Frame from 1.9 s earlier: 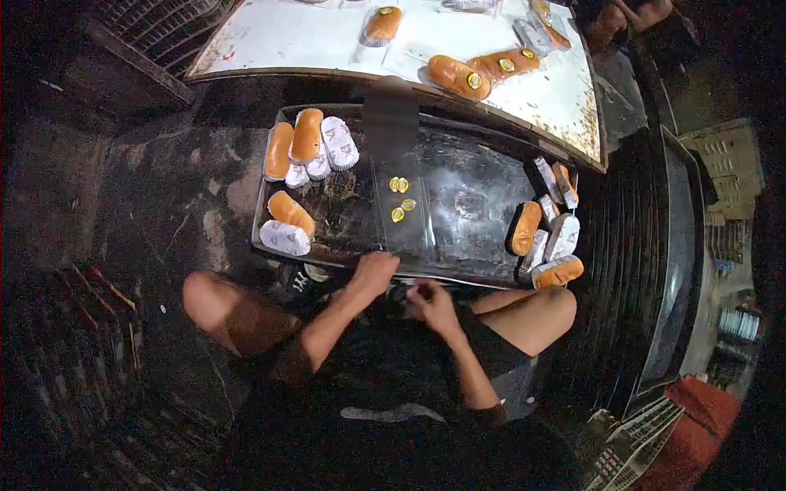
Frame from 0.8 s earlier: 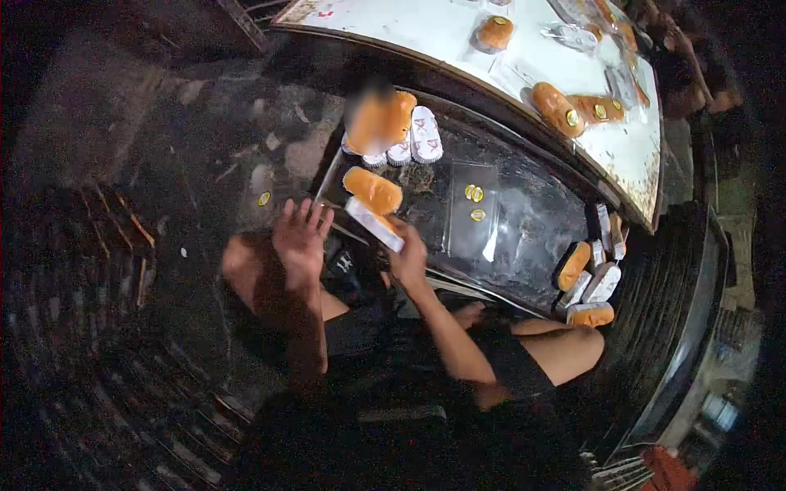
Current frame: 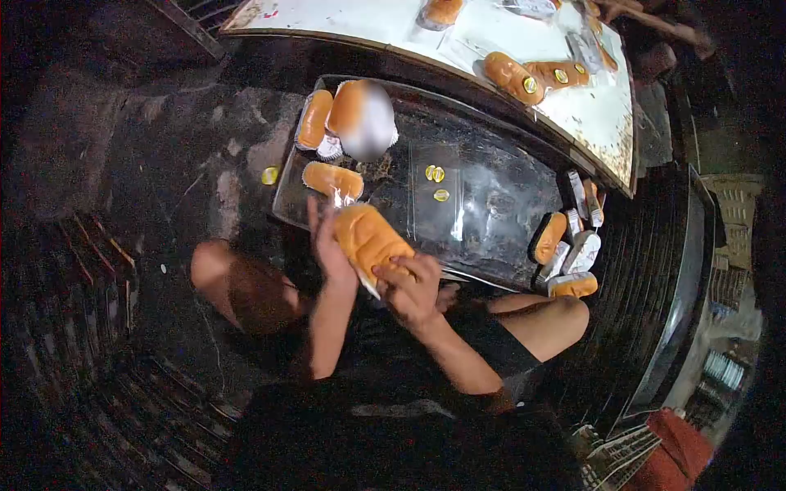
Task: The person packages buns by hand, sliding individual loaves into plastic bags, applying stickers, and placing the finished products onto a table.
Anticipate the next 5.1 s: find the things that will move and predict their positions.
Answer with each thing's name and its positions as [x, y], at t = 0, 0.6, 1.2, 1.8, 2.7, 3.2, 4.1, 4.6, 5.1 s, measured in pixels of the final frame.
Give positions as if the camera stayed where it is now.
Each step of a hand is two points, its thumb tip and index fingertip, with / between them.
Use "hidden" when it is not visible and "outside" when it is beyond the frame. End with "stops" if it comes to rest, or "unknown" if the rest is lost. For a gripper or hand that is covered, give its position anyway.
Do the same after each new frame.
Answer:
bun in paper liner: [371, 247] [361, 216] [534, 5] [528, 2] stops
bun in paper liner: [333, 182] [333, 182] [333, 182] [333, 182] [349, 222] [367, 239] [378, 248] [376, 234] [557, 40]
clear bag with yellow sticker: [301, 194] [340, 199] [532, 6] stops
clear bag with yellow sticker: [440, 211] [440, 211] [425, 218] [414, 239] [295, 209] [340, 201] [371, 214] [375, 228] [556, 40]
left hand: [332, 210]/[315, 199] [356, 223]/[377, 212] [411, 259]/[414, 251] [427, 259]/[425, 255] [274, 201]/[287, 192] [351, 208]/[350, 185] [364, 226]/[348, 205] [378, 243]/[386, 229] [418, 263]/[422, 248]
right hand: [381, 283]/[393, 292] [372, 272]/[368, 245] [449, 206]/[463, 183] [425, 247]/[423, 239] [370, 244]/[371, 209] [378, 266]/[387, 232] [394, 269]/[420, 236] [386, 263]/[415, 237] [459, 153]/[488, 131]

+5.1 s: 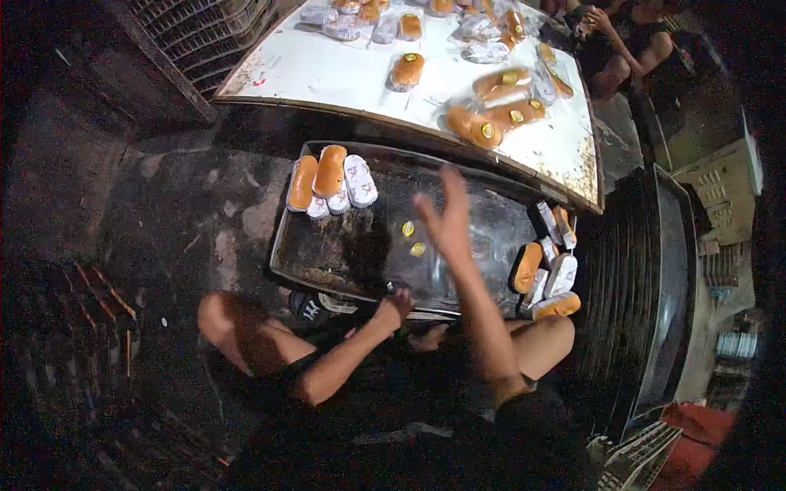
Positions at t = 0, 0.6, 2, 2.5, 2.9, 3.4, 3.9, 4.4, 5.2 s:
bun in paper liner: [504, 85] [513, 61] [513, 61] [513, 61] [513, 61] hidden hidden hidden hidden
bun in paper liner: [360, 180] [360, 180] [368, 176] [393, 292] [357, 286] [511, 78] stops
bun in paper liner: [318, 206] [318, 206] [318, 206] [318, 206] [318, 206] [318, 206] [318, 206] [318, 206] [371, 291]
clear bag with yellow sticker: [504, 85] [513, 61] [513, 61] [513, 61] [513, 61] hidden hidden hidden hidden
clear bag with yellow sticker: [411, 264] [390, 272] [304, 269] [333, 250] [345, 264] [511, 78] stops
clear bag with yellow sticker: [407, 241] [407, 241] [407, 241] [388, 247] [374, 252] [357, 257] [386, 300] [290, 278] [312, 257]
left hand: [405, 306]/[408, 293] [396, 285]/[397, 275] [304, 279]/[304, 264] [335, 258]/[329, 239] [351, 282]/[362, 272] [363, 300]/[343, 269] [392, 297]/[391, 293] [278, 272]/[281, 262] [314, 268]/[316, 244]
right hand: [424, 202]/[447, 181] [404, 280]/[402, 279] [370, 194]/[369, 173] [414, 293]/[413, 278] [369, 308]/[387, 269] [397, 240]/[411, 213] [397, 301]/[397, 306] [333, 257]/[338, 242] [408, 303]/[401, 287]

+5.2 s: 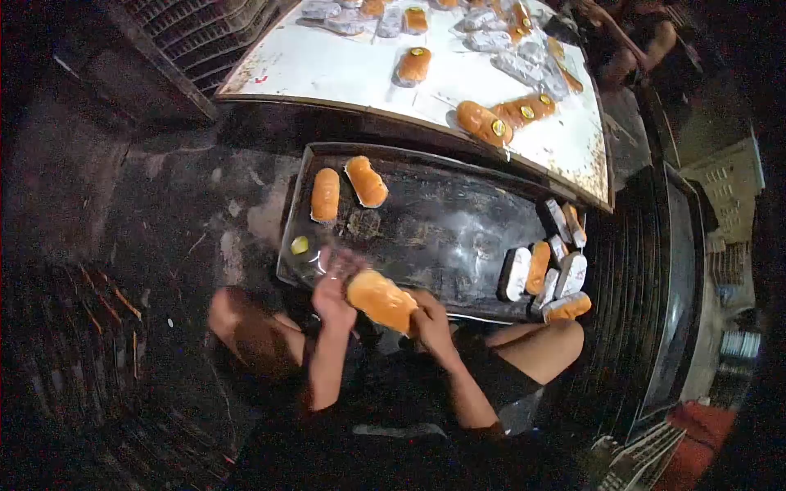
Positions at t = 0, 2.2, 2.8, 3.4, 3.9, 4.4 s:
bun in paper liner: [365, 182] [365, 182] [365, 182] [427, 198] [503, 243] [503, 243]
bun in paper liner: [324, 195] [324, 195] [324, 195] [389, 205] [478, 261] [478, 261]
stack of clear plastic bags: hidden [528, 370] [433, 266] [293, 263] [408, 244] [411, 250]
left hand: [321, 273]/[323, 249] [442, 315]/[451, 295] [425, 308]/[426, 285] [304, 281]/[305, 275] [411, 285]/[399, 259] [416, 309]/[412, 304]
right hand: [418, 308]/[411, 291] [508, 397]/[505, 400] [492, 325]/[494, 307] [380, 219]/[384, 193] [413, 274]/[425, 265] [418, 311]/[419, 313]

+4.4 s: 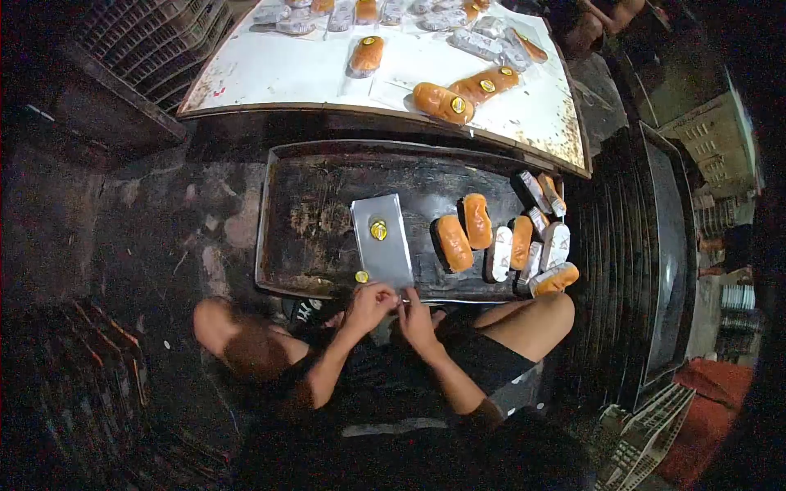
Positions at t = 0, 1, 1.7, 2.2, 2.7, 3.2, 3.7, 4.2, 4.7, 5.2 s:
bun in paper liner: [476, 221] [476, 221] [476, 221] [476, 221] [476, 221] [476, 221] [388, 269] [364, 250] [445, 9] hidden
bun in paper liner: [453, 243] [358, 279] [461, 19] hidden hidden hidden hidden hidden hidden hidden
clear bag with yellow sticker: [372, 287] [318, 254] [461, 17] hidden hidden hidden hidden hidden hidden hidden
clear bag with yellow sticker: hidden hidden [371, 261] [386, 263] [396, 270] [361, 253] [294, 253] [371, 256] [443, 10] hidden
left hand: [393, 299]/[389, 294] [329, 262]/[328, 250] [372, 301]/[371, 299] [395, 299]/[393, 292] [400, 290]/[401, 283] [369, 268]/[373, 258] [315, 259]/[304, 244] [386, 275]/[392, 269] [384, 244]/[378, 241] [399, 269]/[400, 265]
right hand: [396, 301]/[397, 303] [377, 307]/[376, 281] [384, 277]/[388, 269] [404, 296]/[413, 302] [410, 293]/[416, 298] [402, 274]/[381, 268] [411, 284]/[409, 253] [402, 251]/[407, 239] [404, 295]/[409, 279] [400, 285]/[402, 272]

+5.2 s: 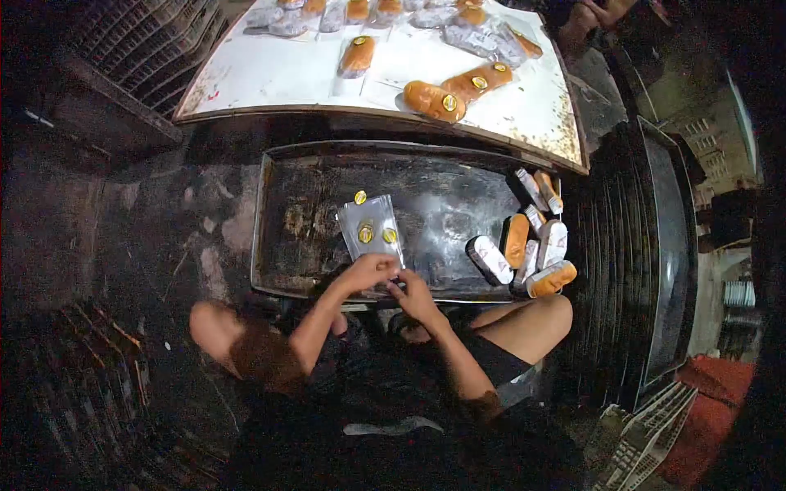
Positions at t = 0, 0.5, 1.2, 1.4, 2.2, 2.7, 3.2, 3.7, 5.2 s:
bun in paper liner: [490, 259] [490, 259] [397, 288] [379, 282] [436, 33] [434, 44] stops
clear bag with yellow sticker: [391, 250] [406, 226] [315, 243] [352, 244] [437, 34] [434, 44] stops
clear bag with yellow sticker: hidden hidden hidden hidden hidden [403, 272] [422, 270] [327, 255] hidden
left hand: [391, 269]/[392, 265] [415, 294]/[413, 277] [328, 252]/[322, 241] [362, 266]/[363, 252] [380, 242]/[379, 235] [418, 291]/[414, 292] [423, 294]/[420, 282] [336, 260]/[340, 251] [381, 283]/[381, 261]
right hand: [391, 285]/[394, 273] [435, 255]/[425, 241] [413, 285]/[418, 263] [389, 276]/[410, 253] [394, 292]/[396, 276] [413, 297]/[418, 292] [437, 265]/[427, 256] [496, 243]/[515, 236] [396, 290]/[404, 274]

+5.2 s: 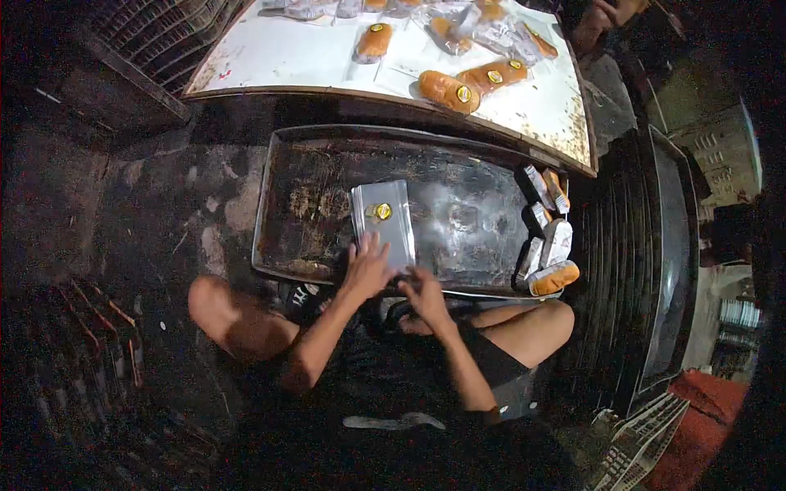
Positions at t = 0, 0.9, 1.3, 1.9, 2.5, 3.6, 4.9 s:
bun in paper liner: [554, 277] [554, 277] [549, 271] [379, 262] [456, 85] hidden hidden
bun in paper liner: [531, 259] [531, 259] [531, 259] [531, 259] [531, 259] [501, 238] [429, 7]
clear bag with yellow sticker: [384, 233] [386, 254] [352, 239] [345, 221] [441, 90] hidden hidden
clear bag with yellow sticker: hidden hidden hidden hidden hidden [339, 242] [429, 8]
left hand: [384, 270]/[386, 248] [395, 262]/[401, 252] [355, 242]/[361, 235] [357, 240]/[356, 223] [394, 283]/[392, 263] [350, 244]/[344, 234] [381, 289]/[383, 285]
right hand: [401, 278]/[409, 262] [428, 272]/[413, 256] [534, 274]/[560, 276] [394, 294]/[391, 259] [417, 148]/[432, 124] [484, 249]/[504, 235] [385, 304]/[388, 295]

